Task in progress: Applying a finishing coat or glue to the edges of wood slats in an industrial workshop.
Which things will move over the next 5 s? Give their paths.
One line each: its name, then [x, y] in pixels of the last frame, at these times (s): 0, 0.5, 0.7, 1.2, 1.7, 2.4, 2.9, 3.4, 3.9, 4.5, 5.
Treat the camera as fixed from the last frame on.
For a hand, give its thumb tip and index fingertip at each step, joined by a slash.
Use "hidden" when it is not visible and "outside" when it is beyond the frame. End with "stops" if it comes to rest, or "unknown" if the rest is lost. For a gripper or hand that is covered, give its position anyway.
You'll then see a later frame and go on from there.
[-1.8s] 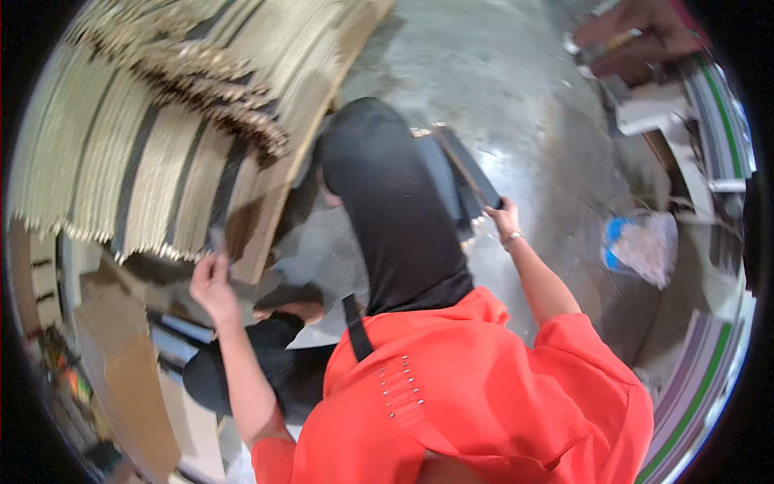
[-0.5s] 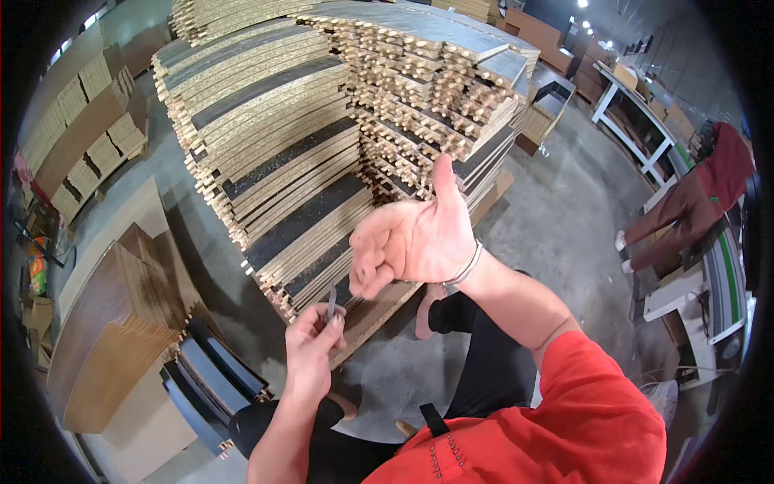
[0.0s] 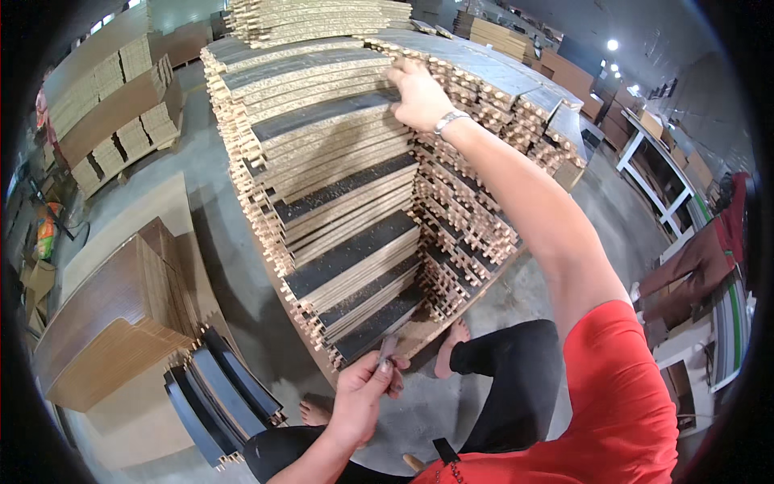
small metal scraper blade: [387, 351] [363, 337] [330, 335] [340, 332] [354, 296] hidden hidden hidden hidden [345, 309] hidden
black wood slat with dowels: [327, 110] [329, 122] [382, 177] [409, 337] [411, 338] [417, 339] [434, 340] [438, 338] [444, 339] [423, 341] [433, 338]
left hand: [388, 361]/[404, 364] [362, 345]/[371, 338] [340, 345]/[343, 334] [339, 341]/[340, 329] [353, 302]/[353, 296] [412, 348]/[412, 351] [429, 352]/[431, 355] [446, 359]/[446, 362] [434, 347]/[434, 346] [345, 310]/[343, 311] [407, 346]/[408, 344]
right hand: [393, 105]/[384, 81] [398, 137]/[393, 105] [439, 220]/[440, 182] [431, 378]/[439, 356] [418, 385]/[429, 349] [429, 382]/[433, 370] [476, 332]/[445, 354] [482, 331]/[442, 352] [474, 334]/[442, 349] [434, 381]/[441, 354] [452, 367]/[437, 376]

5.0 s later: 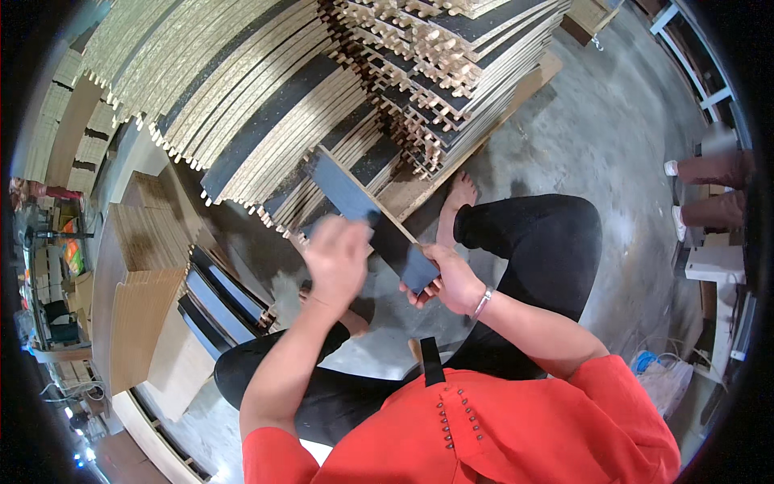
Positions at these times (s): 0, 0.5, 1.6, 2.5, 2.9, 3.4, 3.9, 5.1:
small metal scraper blade: hidden hidden hidden [251, 213] [247, 228] [277, 232] [284, 221] [284, 212]
black wood slat with dowels: [371, 219] [381, 219] [383, 217] [590, 248] [555, 266] hidden hidden hidden
left hand: [355, 228]/[355, 226] [362, 195]/[366, 196] [380, 202]/[379, 203] [247, 216]/[249, 215] [244, 234]/[246, 232] [279, 230]/[277, 227] [285, 230]/[281, 227] [281, 222]/[277, 220]
right hand: [422, 250]/[407, 262] [436, 243]/[414, 262] [437, 218]/[411, 252] [577, 290]/[587, 294] [543, 306]/[561, 305] [597, 211]/[601, 204] outside outside

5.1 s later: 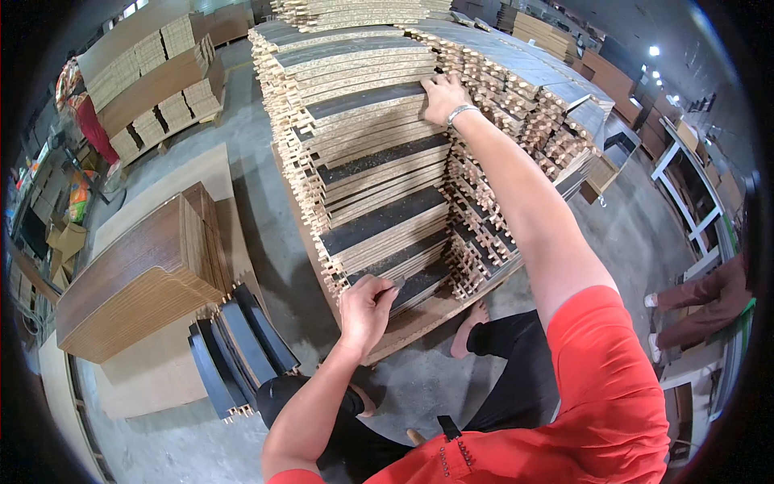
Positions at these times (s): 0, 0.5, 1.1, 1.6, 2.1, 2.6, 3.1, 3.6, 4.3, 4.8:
small metal scraper blade: [398, 284] [402, 286] [331, 264] [380, 283] hidden hidden hidden [368, 273] [370, 269] [372, 266]
black wood slat with dowels: [368, 97] [364, 109] [434, 303] [421, 312] [416, 314] [418, 316] [424, 315] [418, 319] [419, 326] [414, 325]
left hand: [393, 291]/[390, 288] [396, 293]/[392, 290] [330, 271]/[330, 270] [373, 287]/[372, 282] [425, 313]/[424, 316] [445, 325]/[443, 329] [457, 343]/[457, 343] [372, 281]/[369, 281] [401, 300]/[401, 300] [374, 277]/[374, 279]
right hand: [428, 110]/[421, 80] [434, 113]/[430, 92] [466, 347]/[474, 327] [442, 359]/[454, 330] [436, 365]/[447, 336] [443, 367]/[450, 341] [448, 362]/[457, 336] [448, 364]/[461, 340] [462, 349]/[448, 358] [463, 347]/[447, 356]

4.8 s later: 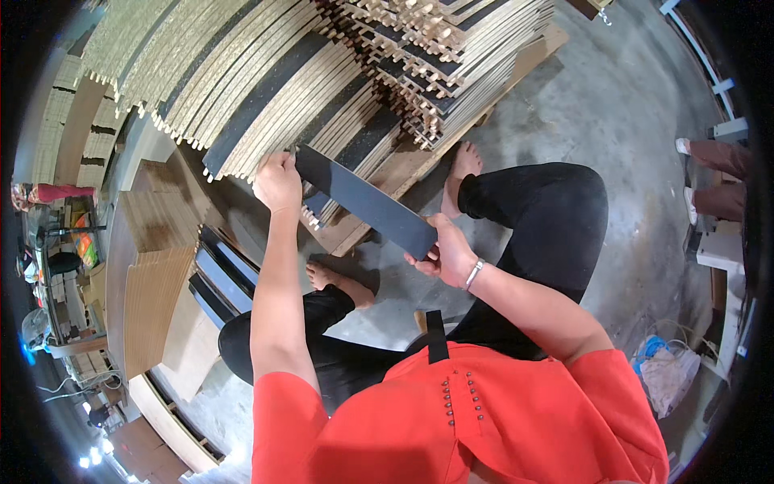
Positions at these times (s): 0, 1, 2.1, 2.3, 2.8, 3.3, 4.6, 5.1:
small metal scraper blade: [291, 152] hidden hidden hidden [379, 229] [357, 229] hidden hidden
black wood slat with dowels: [365, 202] [376, 200] [571, 248] hidden hidden hidden hidden hidden
black wood slat with dowels: hidden hidden hidden hidden [199, 5] [225, 35] [372, 219] [379, 216]
left hand: [299, 164]/[300, 165] [395, 252]/[392, 254] [359, 236]/[355, 238] [382, 234]/[377, 234] [378, 240]/[372, 240] [351, 237]/[348, 239] [392, 231]/[395, 233] [403, 229]/[400, 231]
right hand: [432, 218]/[413, 234] [446, 214]/[432, 236] [592, 236]/[603, 231] [576, 114]/[576, 88] outside [329, 9]/outside [413, 263]/[423, 228] [420, 260]/[435, 228]

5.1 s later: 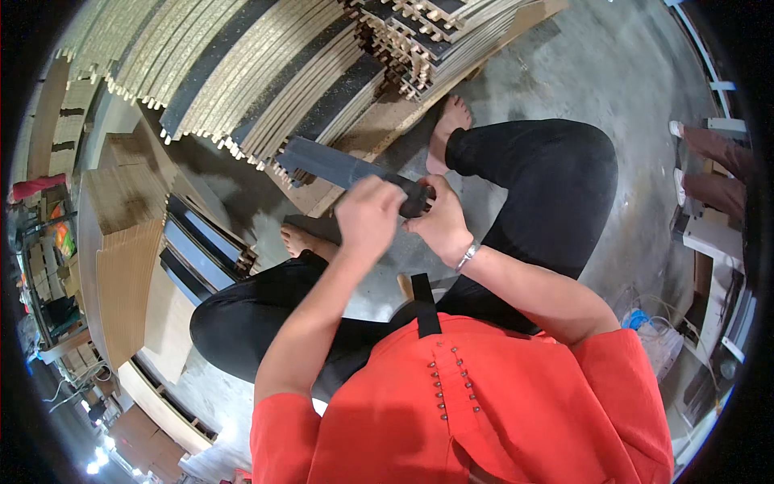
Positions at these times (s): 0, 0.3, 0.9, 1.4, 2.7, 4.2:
small metal scraper blade: hidden hidden hidden [308, 149] [296, 136] hidden
left hand: [382, 187]/[377, 191] [396, 188]/[398, 188] [410, 180]/[406, 181] [322, 154]/[319, 158] [305, 140]/[303, 142] [348, 153]/[349, 155]
right hand: [401, 222]/[416, 187] [405, 213]/[416, 174] [407, 198]/[423, 162] [399, 205]/[414, 167] [422, 200]/[410, 223] [431, 190]/[419, 211]

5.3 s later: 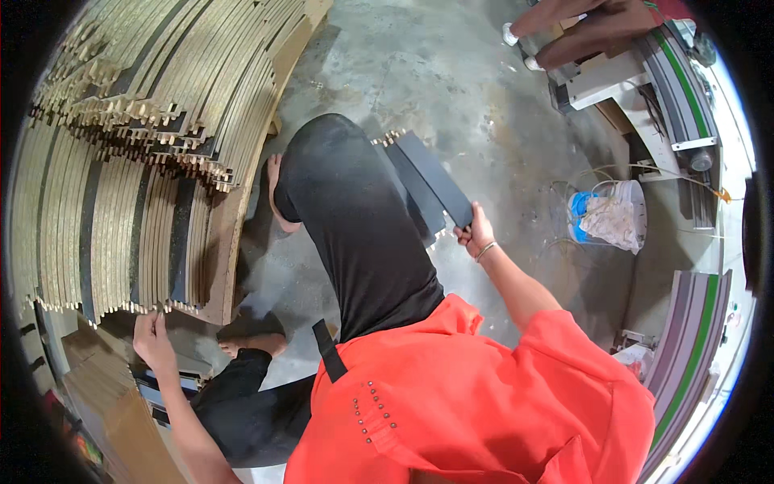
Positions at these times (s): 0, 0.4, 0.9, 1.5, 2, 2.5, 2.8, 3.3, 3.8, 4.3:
small metal scraper blade: [161, 311] [147, 326] [139, 329] [127, 334] [114, 342] [160, 314] [165, 295] hidden hidden hidden
black wood slat with dowels: [435, 178] [413, 173] hidden hidden hidden hidden hidden hidden hidden hidden
black wood slat with dowels: hidden hidden hidden hidden [66, 312] [176, 283] [197, 282] [213, 284] [212, 278] [215, 277]
left hand: [156, 316]/[154, 317] [147, 337]/[144, 334] [154, 324]/[150, 326] [132, 339]/[129, 341] [120, 349]/[118, 351] [162, 323]/[159, 322] [168, 302]/[164, 303] [197, 278]/[198, 281] [244, 276]/[245, 277] [225, 269]/[224, 270]
right hand: [475, 200]/[464, 214] [448, 195]/[449, 209] [121, 151]/[90, 153] unknown

